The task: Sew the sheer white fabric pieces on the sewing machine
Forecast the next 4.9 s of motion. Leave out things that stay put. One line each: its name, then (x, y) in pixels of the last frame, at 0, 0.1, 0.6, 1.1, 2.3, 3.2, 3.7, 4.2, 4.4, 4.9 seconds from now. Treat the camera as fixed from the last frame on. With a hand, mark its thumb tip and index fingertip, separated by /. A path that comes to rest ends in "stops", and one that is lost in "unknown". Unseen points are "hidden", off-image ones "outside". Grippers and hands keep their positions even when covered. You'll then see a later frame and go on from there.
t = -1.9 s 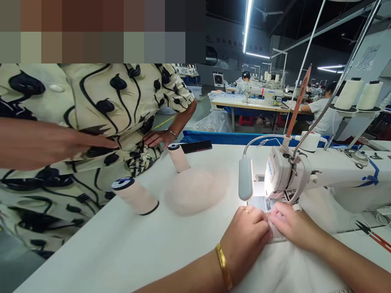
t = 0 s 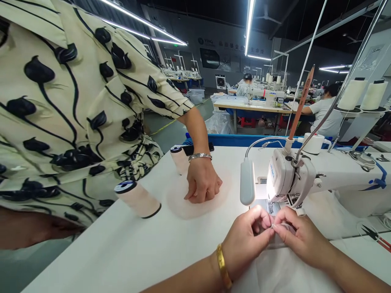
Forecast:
sheer white fabric piece: (276, 256) (276, 258) (277, 262) (279, 258) (278, 231) (280, 215) (279, 224) (277, 226) (277, 225) (275, 223)
left hand: (276, 231)/(268, 230) (277, 232)/(270, 226) (280, 237)/(272, 246) (267, 230)/(268, 235) (271, 236)/(273, 229) (270, 224)/(271, 224) (268, 234)/(271, 243) (267, 230)/(272, 233) (267, 231)/(272, 234) (265, 219)/(270, 225)
right hand: (274, 226)/(277, 234) (274, 227)/(277, 234) (277, 235)/(286, 243) (278, 221)/(281, 226) (286, 220)/(273, 213) (287, 212)/(284, 227) (279, 253)/(282, 251) (279, 241)/(275, 236) (281, 239)/(276, 235) (281, 231)/(273, 224)

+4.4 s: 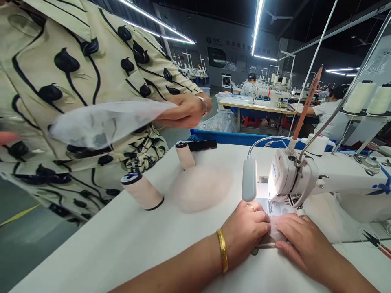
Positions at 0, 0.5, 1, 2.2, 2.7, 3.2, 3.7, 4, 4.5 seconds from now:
sheer white fabric piece: (276, 225) (274, 222) (273, 219) (274, 221) (272, 216) (272, 212) (263, 212) (230, 268) (199, 188)
left hand: (266, 230)/(271, 233) (265, 218)/(269, 224) (268, 223)/(262, 211) (269, 235)/(272, 242) (265, 231)/(268, 236) (266, 216)/(265, 224) (251, 228)/(255, 230) (219, 271)/(223, 254) (188, 163)/(192, 167)
right hand: (279, 239)/(275, 234) (280, 231)/(272, 223) (283, 230)/(275, 220) (288, 230)/(272, 227) (285, 222)/(272, 219) (284, 221)/(272, 207) (278, 239)/(265, 225) (238, 258)/(243, 254) (213, 176)/(222, 182)

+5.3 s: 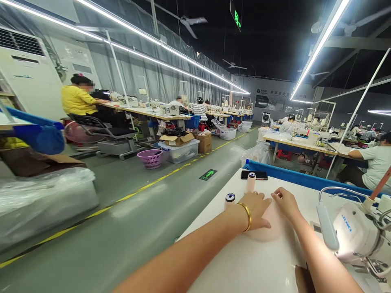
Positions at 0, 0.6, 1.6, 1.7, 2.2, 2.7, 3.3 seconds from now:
sheer white fabric piece: (270, 218) (255, 218) (258, 218) stops
pale pink thread spool: (230, 202) (228, 189) (245, 183) (244, 182) (239, 177) (239, 177) hidden
pale pink thread spool: (251, 182) (251, 182) hidden hidden hidden (243, 193) (254, 182)
left hand: (270, 224)/(269, 204) (233, 185)/(233, 173) (250, 183)/(254, 174) (252, 184)/(258, 179) (259, 192)/(261, 190) (244, 192)/(246, 190) (262, 174)/(260, 170)
right hand: (272, 193)/(275, 190) (257, 212)/(255, 199) (274, 224)/(267, 210) (271, 218)/(265, 206) (267, 225)/(265, 208) (271, 224)/(268, 210) (271, 226)/(268, 213)

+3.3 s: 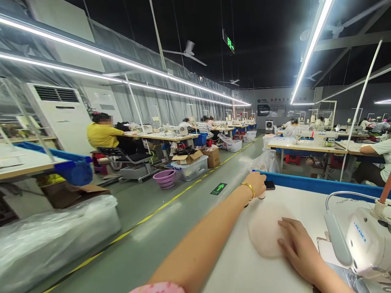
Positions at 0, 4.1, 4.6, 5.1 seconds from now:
pale pink thread spool: (261, 192) hidden hidden (271, 190)

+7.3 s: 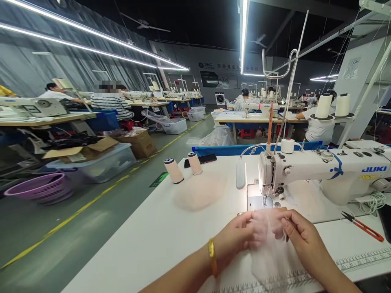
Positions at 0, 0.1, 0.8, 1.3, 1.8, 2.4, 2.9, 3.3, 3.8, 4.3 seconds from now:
sheer white fabric piece: (270, 243) (269, 242) (267, 234) (267, 234) (267, 236) (266, 236) (266, 235) (266, 233) (266, 233) (263, 236)
left hand: (267, 234)/(264, 222) (266, 229)/(264, 220) (271, 219)/(258, 224) (268, 217)/(265, 223) (267, 219)/(266, 218) (267, 221)/(262, 222) (268, 219)/(265, 218) (267, 217)/(261, 218) (268, 222)/(263, 220) (268, 225)/(262, 220)
right hand: (281, 219)/(275, 228) (281, 220)/(275, 228) (266, 216)/(268, 214) (268, 216)/(271, 221) (268, 219)/(271, 224) (268, 219)/(270, 223) (267, 215)/(268, 223) (268, 213)/(268, 222) (268, 216)/(268, 224) (268, 215)/(270, 225)

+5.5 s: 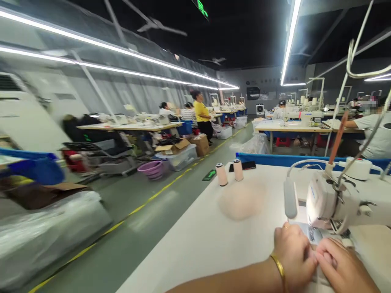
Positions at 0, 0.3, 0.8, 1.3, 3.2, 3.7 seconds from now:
sheer white fabric piece: (318, 275) (322, 287) (324, 280) (322, 271) (320, 257) hidden
left hand: (315, 263)/(306, 259) (314, 252)/(316, 264) (312, 250)/(316, 261) (310, 247)/(317, 251) (307, 258)/(305, 249) (314, 260)/(309, 248)
right hand: (316, 252)/(323, 267) (319, 245)/(319, 249) (329, 251)/(315, 251) (331, 249)/(316, 243) unknown

